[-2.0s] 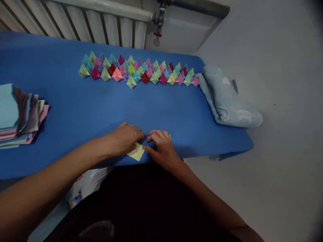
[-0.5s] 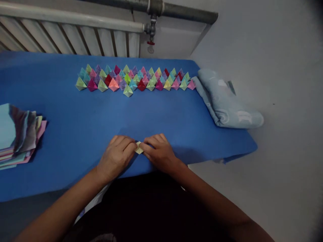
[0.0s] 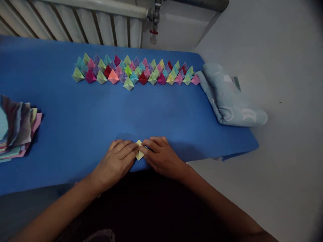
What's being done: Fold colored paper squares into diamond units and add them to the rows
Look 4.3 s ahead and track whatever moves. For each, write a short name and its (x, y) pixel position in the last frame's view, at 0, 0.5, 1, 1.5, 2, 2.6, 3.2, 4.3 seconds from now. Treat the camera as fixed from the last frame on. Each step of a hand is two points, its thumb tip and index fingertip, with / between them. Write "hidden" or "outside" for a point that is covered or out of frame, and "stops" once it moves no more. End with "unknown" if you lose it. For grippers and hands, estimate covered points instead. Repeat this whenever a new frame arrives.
left hand: (134, 154)/(140, 150) (134, 154)/(143, 151) (137, 154)/(143, 150) (134, 148)/(134, 150) (135, 144)/(133, 148) (135, 150)/(141, 145) (122, 159)/(135, 151) (137, 154)/(136, 146)
right hand: (146, 155)/(137, 148) (147, 154)/(141, 149) (148, 151)/(144, 150) (146, 147)/(146, 149) (147, 146)/(147, 150) (146, 146)/(147, 148) (147, 146)/(148, 148) (146, 150)/(143, 144)

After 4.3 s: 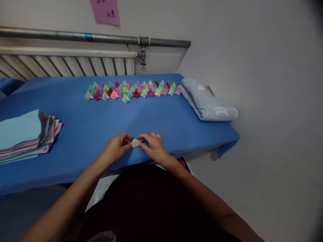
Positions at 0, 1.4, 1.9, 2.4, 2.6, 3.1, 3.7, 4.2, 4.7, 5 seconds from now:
pale yellow origami paper: (135, 143) (138, 149) (139, 143) (137, 142) (137, 140) (136, 141) (135, 143) (133, 148) (134, 150) (131, 140)
left hand: (132, 145)/(132, 140) (139, 152)/(140, 150) (141, 149)/(137, 147) (139, 144)/(136, 140) (136, 142)/(136, 139) (136, 139)/(132, 137) (135, 145)/(129, 137) (135, 140)/(132, 148) (136, 139)/(133, 146) (125, 139)/(132, 139)
right hand: (139, 143)/(136, 138) (142, 145)/(140, 142) (139, 145)/(140, 139) (141, 143)/(137, 140) (141, 141)/(136, 138) (141, 140)/(137, 139) (137, 146)/(138, 149) (133, 151)/(139, 157) (136, 146)/(138, 143) (134, 139)/(133, 140)

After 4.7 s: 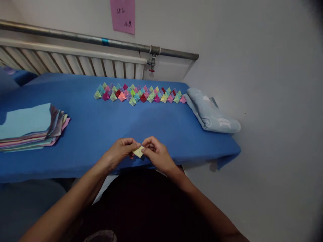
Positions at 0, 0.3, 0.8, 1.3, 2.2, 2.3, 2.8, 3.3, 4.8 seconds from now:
pale yellow origami paper: (139, 152) (136, 142) (136, 142) (136, 141) (137, 141) (137, 141) (136, 142) (136, 141) (137, 134)
left hand: (142, 142)/(138, 148) (131, 140)/(137, 141) (131, 143)/(136, 142) (133, 142)/(135, 142) (134, 137)/(133, 141) (134, 137)/(133, 141) (134, 137)/(135, 138) (125, 146)/(135, 140) (136, 133)/(134, 133)
right hand: (142, 148)/(143, 145) (139, 141)/(138, 142) (141, 144)/(137, 142) (141, 142)/(139, 144) (140, 139)/(141, 143) (140, 139)/(141, 142) (140, 139)/(141, 141) (141, 140)/(142, 141) (136, 136)/(138, 138)

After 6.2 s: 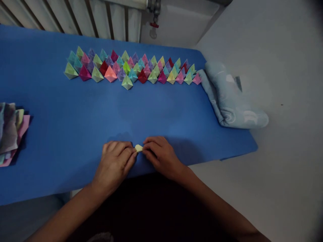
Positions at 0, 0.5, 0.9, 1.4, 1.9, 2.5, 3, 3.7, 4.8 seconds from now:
pale yellow origami paper: (139, 148) (138, 148) (138, 148) (139, 149) (138, 149) (137, 149) (136, 148) (138, 148) (140, 156)
left hand: (136, 152)/(137, 151) (136, 148)/(134, 151) (135, 148)/(133, 150) (132, 158)/(141, 151) (128, 161)/(140, 151) (125, 164)/(136, 154) (124, 162)/(136, 152) (131, 163)/(136, 152) (138, 154)/(138, 152)
right hand: (144, 149)/(142, 150) (142, 146)/(144, 149) (141, 145)/(145, 149) (146, 145)/(145, 147) (141, 146)/(142, 145) (141, 147)/(141, 144) (137, 148)/(140, 144) (144, 148)/(142, 148) (145, 155)/(142, 156)

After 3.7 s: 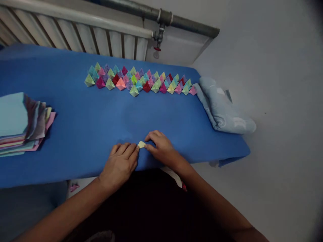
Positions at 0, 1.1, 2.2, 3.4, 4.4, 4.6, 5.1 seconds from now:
pale yellow origami paper: (142, 145) (143, 151) (142, 150) (145, 150) (144, 151) (143, 149) (143, 134)
left hand: (135, 156)/(140, 148) (142, 149)/(141, 148) (140, 150)/(142, 150) (143, 149)/(144, 149) (138, 149)/(141, 145) (138, 147)/(141, 144) (138, 128)/(144, 125)
right hand: (146, 145)/(145, 144) (147, 149)/(145, 150) (143, 150)/(141, 151) (149, 150)/(147, 154) (154, 156)/(152, 160) (150, 151)/(150, 151) (146, 128)/(143, 130)

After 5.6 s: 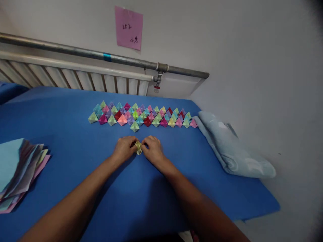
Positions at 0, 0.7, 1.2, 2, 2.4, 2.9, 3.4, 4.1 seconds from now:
left hand: (135, 144)/(138, 144) (138, 143)/(137, 146) (138, 142)/(136, 146) (135, 142)/(140, 138) (135, 134)/(139, 134) (135, 142)/(140, 140) (138, 146)/(137, 149) (136, 145)/(137, 147)
right hand: (142, 144)/(141, 146) (141, 142)/(142, 142) (141, 142)/(141, 143) (142, 145)/(141, 144) (140, 153)/(138, 148) (146, 147)/(142, 150) (144, 147)/(143, 144) (143, 146)/(143, 149)

